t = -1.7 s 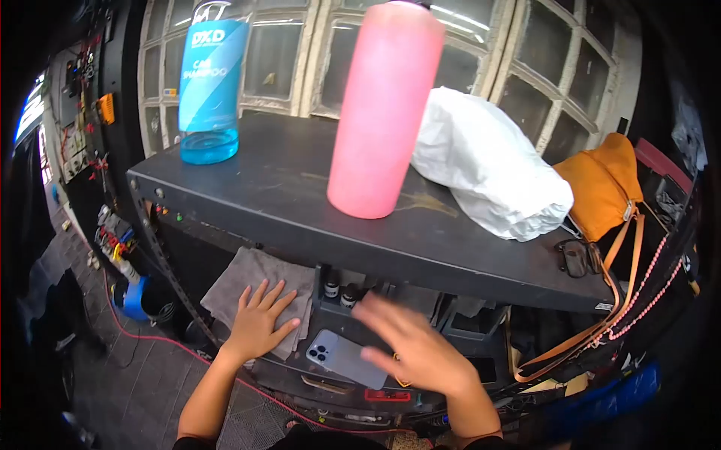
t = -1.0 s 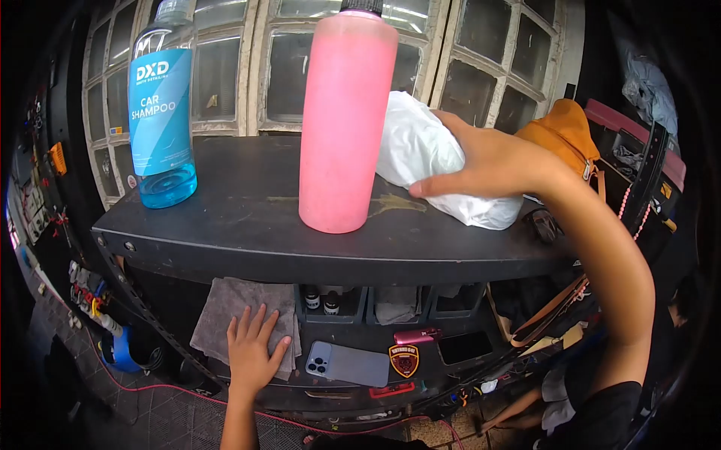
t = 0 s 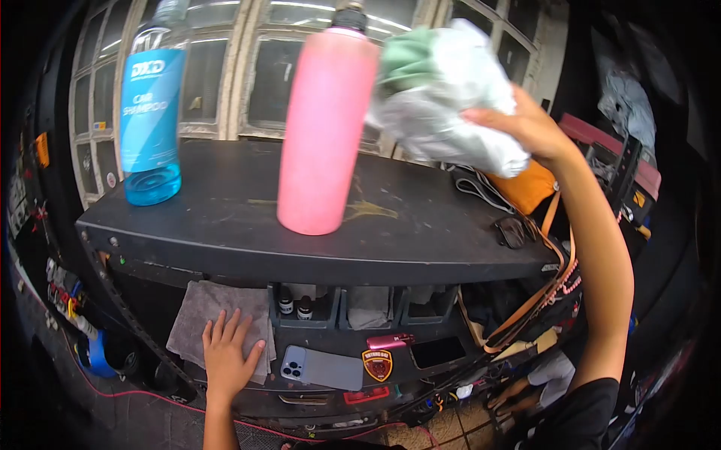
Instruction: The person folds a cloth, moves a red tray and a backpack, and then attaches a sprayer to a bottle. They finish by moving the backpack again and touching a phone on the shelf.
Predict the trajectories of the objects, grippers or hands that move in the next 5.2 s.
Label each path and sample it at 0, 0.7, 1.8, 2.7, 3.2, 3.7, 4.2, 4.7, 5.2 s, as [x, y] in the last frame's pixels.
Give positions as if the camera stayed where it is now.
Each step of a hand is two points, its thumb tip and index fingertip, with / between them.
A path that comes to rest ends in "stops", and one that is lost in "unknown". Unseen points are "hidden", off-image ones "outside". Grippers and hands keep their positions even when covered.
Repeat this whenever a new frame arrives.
white plastic bag bundle: [448, 99] [417, 175] stops
orange handbag with strap: [527, 186] [527, 186] [529, 169] [523, 173] [523, 173] [523, 173] [525, 180] [520, 244] [505, 312]
right hand: [466, 121]/[461, 98] [533, 238]/[519, 207] [555, 223]/[563, 199] [580, 191]/[593, 175] [553, 290]/[584, 268] [525, 308]/[544, 313] [604, 237]/[593, 229] [537, 273]/[536, 269] [534, 355]/[540, 346]

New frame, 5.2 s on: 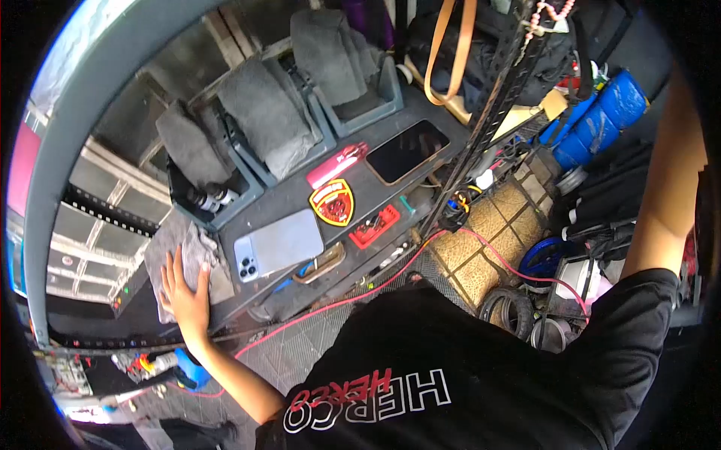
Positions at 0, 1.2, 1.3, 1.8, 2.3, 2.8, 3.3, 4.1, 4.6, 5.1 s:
red plastic basket tray: [374, 226] [365, 213] [363, 213] [377, 225] [377, 225] [377, 225] [377, 225] [377, 225] [376, 219] [388, 232]
clear brownish tool container: [319, 264] [317, 246] [317, 247] [324, 250] [316, 257] [314, 261] [314, 261] [318, 258] [317, 250] [317, 245]
left hand: [205, 270]/[177, 250] [319, 269]/[321, 272] [314, 273]/[316, 275] [307, 257]/[292, 237] [300, 268]/[288, 256] [265, 283]/[245, 282] [263, 279]/[247, 279] [284, 296]/[280, 301] [307, 273]/[296, 278] [310, 276]/[317, 276]
right hand: [551, 124]/[555, 107] [383, 223]/[380, 235] [380, 224]/[378, 235] [381, 244]/[377, 261] [329, 254]/[330, 263] [306, 274]/[307, 279] [334, 260]/[343, 263] [330, 256]/[349, 252] [377, 247]/[383, 251] [402, 249]/[402, 245]

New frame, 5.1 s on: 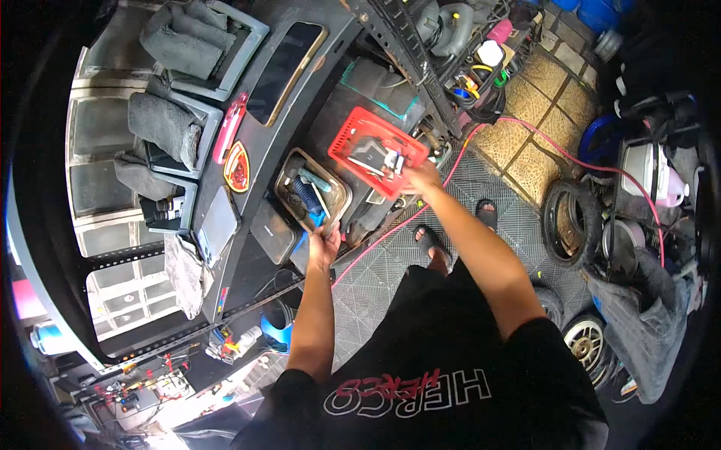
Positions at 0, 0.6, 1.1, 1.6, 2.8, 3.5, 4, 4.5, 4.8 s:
folded grey cloth: [186, 273] [186, 273] [186, 273] [186, 273] [186, 273] [186, 273] [186, 273] [177, 273] [167, 284]
red plastic basket tray: [377, 153] [462, 192] [441, 208] [390, 217] [429, 212] [307, 236] [319, 229] [327, 229] [318, 254]
clear brownish tool container: [312, 191] [334, 166] [354, 124] [353, 137] stops
dark flat tool case: [273, 232] [273, 232] [273, 232] [277, 239] [319, 182] [314, 194] stops
left hand: [320, 224]/[327, 221] [340, 199]/[328, 192] [364, 152]/[347, 153] [264, 239]/[254, 260] [296, 182]/[301, 189] [314, 280]/[327, 281] [310, 249]/[305, 247] [320, 249]/[321, 249] [318, 277]/[321, 275]
right hand: [401, 167]/[403, 161] [498, 217]/[497, 208] [479, 228]/[478, 219] [430, 234]/[430, 223] [472, 232]/[470, 224] [317, 245]/[318, 244] [298, 286]/[301, 278] [200, 291]/[169, 274] [159, 297]/[154, 274]

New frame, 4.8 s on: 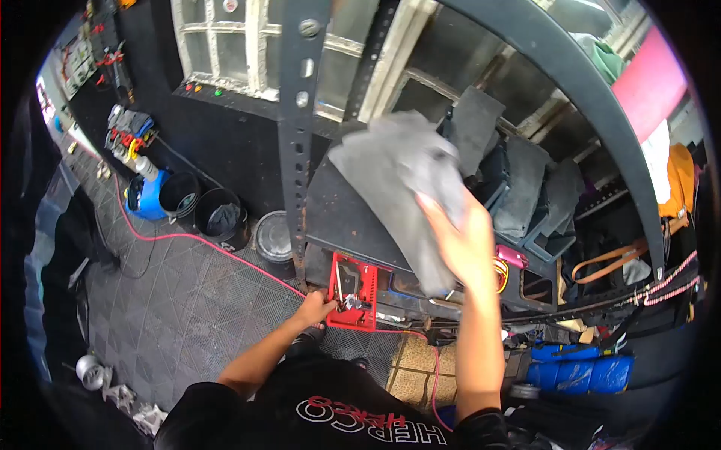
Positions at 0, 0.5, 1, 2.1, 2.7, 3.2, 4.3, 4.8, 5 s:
folded grey cloth: [406, 191] [482, 348] [496, 371] [469, 377] [366, 310] [351, 264] [384, 276] stops
red plastic basket tray: [353, 292] [354, 326] [369, 286] [366, 160] [378, 179] stops
left hand: [335, 304]/[330, 300] [327, 356]/[330, 344] [346, 340]/[341, 316] [336, 154]/[323, 158] [337, 298]/[347, 302] [354, 239]/[345, 218] [390, 367]/[376, 370] [363, 360]/[354, 367] [337, 364]/[334, 357]
right hand: [420, 203]/[432, 182] [511, 352]/[510, 335] [515, 369]/[512, 360] [484, 370]/[478, 363] [399, 294]/[377, 293] [417, 308]/[411, 306] [434, 420]/[431, 419] [431, 404]/[428, 407] [527, 373]/[543, 368]

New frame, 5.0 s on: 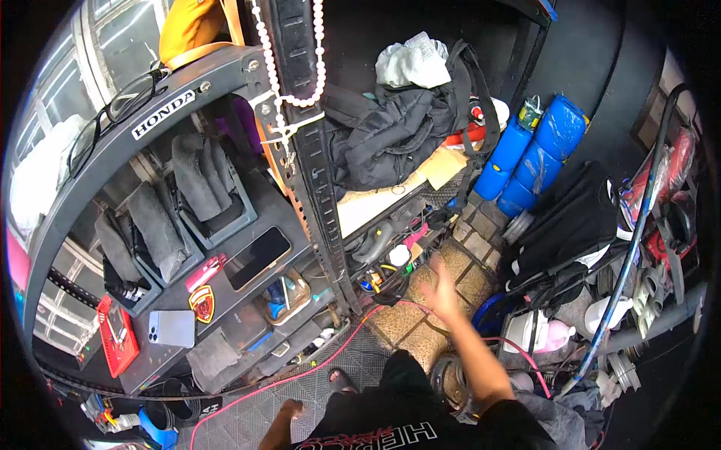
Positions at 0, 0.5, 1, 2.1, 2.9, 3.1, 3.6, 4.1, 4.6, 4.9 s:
black backpack with metal ring: [389, 135] [360, 127] [370, 81] [349, 113] [356, 107] stops
white foam sprayer bottle: [499, 112] [499, 112] [499, 112] [499, 112] [499, 112] [499, 112] [499, 112] [492, 109] [507, 123] [514, 124]
black bottle with red cap: [475, 112] [475, 112] [475, 112] [475, 112] [475, 112] [475, 112] [475, 112] [471, 96] [457, 94] [455, 92]
left hand: [306, 417]/[301, 413] [401, 249]/[399, 237] [411, 158]/[391, 121] [402, 154]/[381, 132] [402, 162]/[391, 142] [403, 171]/[404, 162] [492, 186]/[493, 183] [511, 119]/[506, 108] [489, 119]/[470, 91] [485, 118]/[470, 90]
right hand: [419, 284]/[435, 256] [407, 120]/[397, 63] outside [336, 71]/[362, 28] [445, 91]/[443, 78] [472, 131]/[473, 131] [496, 171]/[496, 181] [492, 106]/[499, 112] [513, 128]/[511, 121] [517, 140]/[525, 120]

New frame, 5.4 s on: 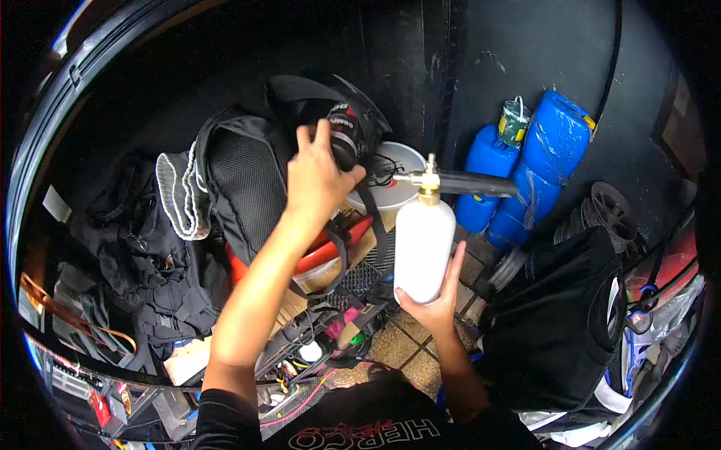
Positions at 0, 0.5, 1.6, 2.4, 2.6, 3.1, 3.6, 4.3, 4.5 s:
white foam sprayer bottle: [424, 245] [446, 261] [348, 435] outside outside outside hidden outside [573, 436]
black bottle with red cap: [344, 135] [327, 180] [296, 407] outside outside outside outside outside outside
left hand: [353, 171]/[325, 125] [328, 158]/[269, 111] [288, 437]/[304, 401] outside outside [378, 448]/[405, 431] outside/[447, 442] outside outside
right hand: [401, 292]/[465, 244] [420, 300]/[480, 252] [340, 422]/[357, 416] outside outside outside unknown

